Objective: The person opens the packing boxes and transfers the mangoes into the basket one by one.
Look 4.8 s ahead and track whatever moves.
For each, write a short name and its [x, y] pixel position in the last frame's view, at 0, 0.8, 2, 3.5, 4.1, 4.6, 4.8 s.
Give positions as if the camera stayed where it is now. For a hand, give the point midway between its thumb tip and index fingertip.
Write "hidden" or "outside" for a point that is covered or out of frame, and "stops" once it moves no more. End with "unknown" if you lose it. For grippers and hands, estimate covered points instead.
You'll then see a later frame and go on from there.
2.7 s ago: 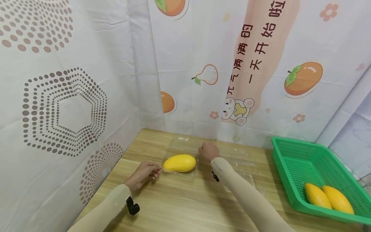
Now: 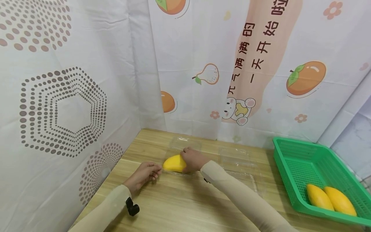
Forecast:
yellow mango: [177, 164] [177, 164] [177, 161] [184, 153] [188, 151] [191, 151] [192, 151]
right hand: [180, 166] [180, 165] [181, 163] [188, 156] [192, 154] [195, 154] [196, 154]

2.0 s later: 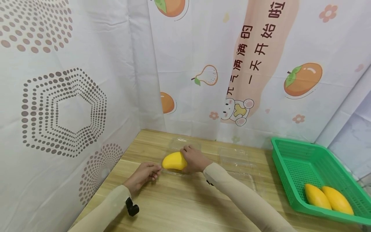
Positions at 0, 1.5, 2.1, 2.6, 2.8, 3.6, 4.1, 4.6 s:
yellow mango: [176, 161] [183, 153] [188, 152] [191, 151] [192, 151] [197, 150] [201, 150] [205, 150]
right hand: [180, 163] [187, 156] [191, 155] [194, 154] [195, 154] [201, 154] [204, 153] [209, 153]

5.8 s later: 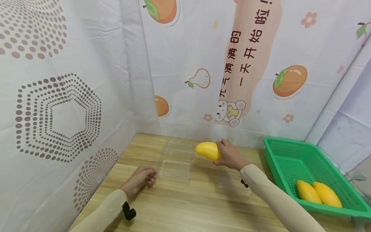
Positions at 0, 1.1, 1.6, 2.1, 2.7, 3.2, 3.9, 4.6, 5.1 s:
yellow mango: [209, 151] [222, 151] [227, 152] [231, 152] [236, 151] [240, 149] [244, 148] [251, 147] [256, 147]
right hand: [213, 154] [225, 155] [232, 157] [236, 157] [241, 156] [245, 155] [250, 154] [256, 152] [260, 153]

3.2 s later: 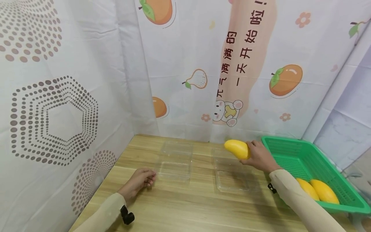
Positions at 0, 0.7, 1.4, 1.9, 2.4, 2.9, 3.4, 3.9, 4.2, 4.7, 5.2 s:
yellow mango: [238, 149] [242, 148] [248, 146] [253, 146] [258, 146] [265, 147] [272, 148] [276, 150] [279, 151] [284, 154] [286, 156]
right hand: [243, 154] [248, 153] [253, 152] [258, 152] [263, 152] [269, 154] [276, 155] [281, 157] [285, 159] [290, 165] [293, 168]

